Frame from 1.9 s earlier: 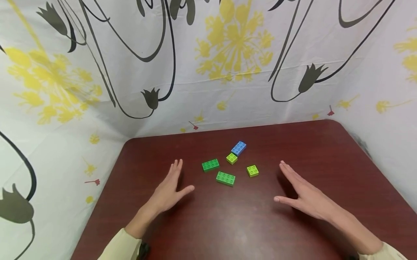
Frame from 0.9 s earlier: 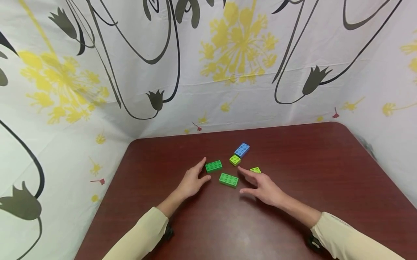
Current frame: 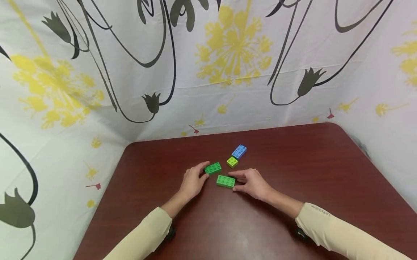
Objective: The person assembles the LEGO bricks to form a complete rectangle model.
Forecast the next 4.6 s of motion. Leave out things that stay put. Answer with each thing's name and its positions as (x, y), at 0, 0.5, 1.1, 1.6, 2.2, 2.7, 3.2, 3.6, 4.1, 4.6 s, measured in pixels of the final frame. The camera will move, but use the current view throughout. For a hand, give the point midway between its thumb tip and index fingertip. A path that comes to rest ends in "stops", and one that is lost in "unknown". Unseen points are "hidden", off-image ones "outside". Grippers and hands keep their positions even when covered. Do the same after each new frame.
dark green long brick: (213, 168) (212, 167) (214, 169) (223, 182) (228, 191) (226, 195) stops
light green long brick: (226, 181) (226, 181) (231, 187) (235, 192) (238, 195) (243, 194) stops
left hand: (213, 168) (212, 167) (214, 171) (221, 182) (226, 191) (224, 194) stops
right hand: (234, 182) (236, 181) (240, 187) (243, 191) (245, 193) (251, 194) stops

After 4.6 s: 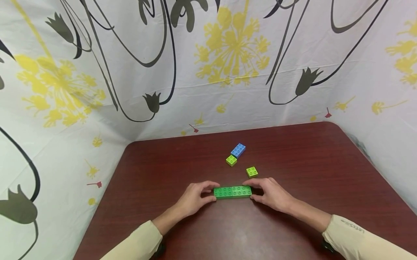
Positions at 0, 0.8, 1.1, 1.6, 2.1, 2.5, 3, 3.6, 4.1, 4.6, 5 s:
blue long brick: (238, 150) (238, 150) (238, 150) (238, 150) (238, 150) (238, 151) (237, 155) (240, 158) (240, 164) (237, 172) (235, 176)
right hand: (250, 190) (248, 174) (249, 159) (247, 151) (243, 150) (243, 150) (245, 151) (249, 155) (250, 161) (246, 170) (243, 175)

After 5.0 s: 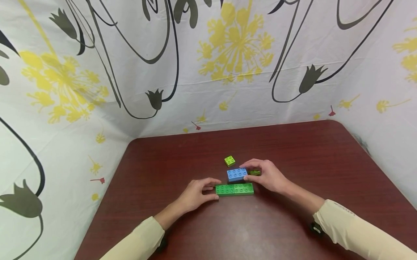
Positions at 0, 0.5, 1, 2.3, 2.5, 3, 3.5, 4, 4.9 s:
blue long brick: (237, 174) (235, 178) (234, 185) stops
left hand: (224, 190) (224, 190) (224, 190) (224, 190) (225, 190) (234, 186) stops
right hand: (245, 173) (244, 178) (243, 186) (243, 188) (243, 188) (242, 187) (239, 187) stops

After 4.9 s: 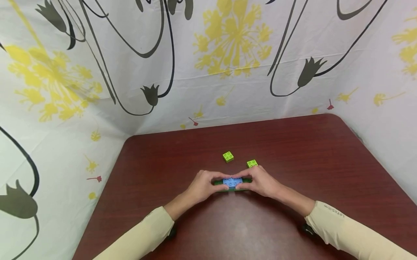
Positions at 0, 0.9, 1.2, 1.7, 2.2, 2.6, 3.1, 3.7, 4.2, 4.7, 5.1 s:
lime square brick: (252, 164) (252, 164) (252, 164) (252, 164) (252, 164) (252, 164) (252, 165) (253, 164) (249, 169) (247, 177) (247, 180)
right hand: (236, 184) (236, 184) (236, 184) (242, 162) (252, 159) (254, 163) (254, 164) (256, 163) (251, 170) (249, 178) (249, 181)

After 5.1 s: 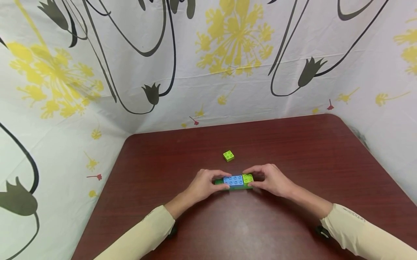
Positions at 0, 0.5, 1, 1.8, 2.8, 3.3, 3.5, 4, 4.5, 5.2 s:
left hand: (235, 182) (235, 182) (235, 182) (235, 182) (229, 153) (231, 151) (232, 154) (233, 155) (233, 155) (225, 159)

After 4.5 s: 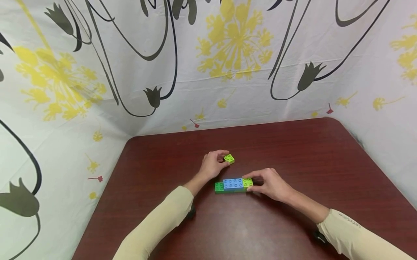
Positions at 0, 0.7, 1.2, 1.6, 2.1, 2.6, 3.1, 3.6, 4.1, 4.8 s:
lime square brick: (229, 159) (221, 162) (217, 173) (216, 180) (219, 184) stops
left hand: (233, 157) (225, 161) (220, 172) (219, 180) (222, 184) stops

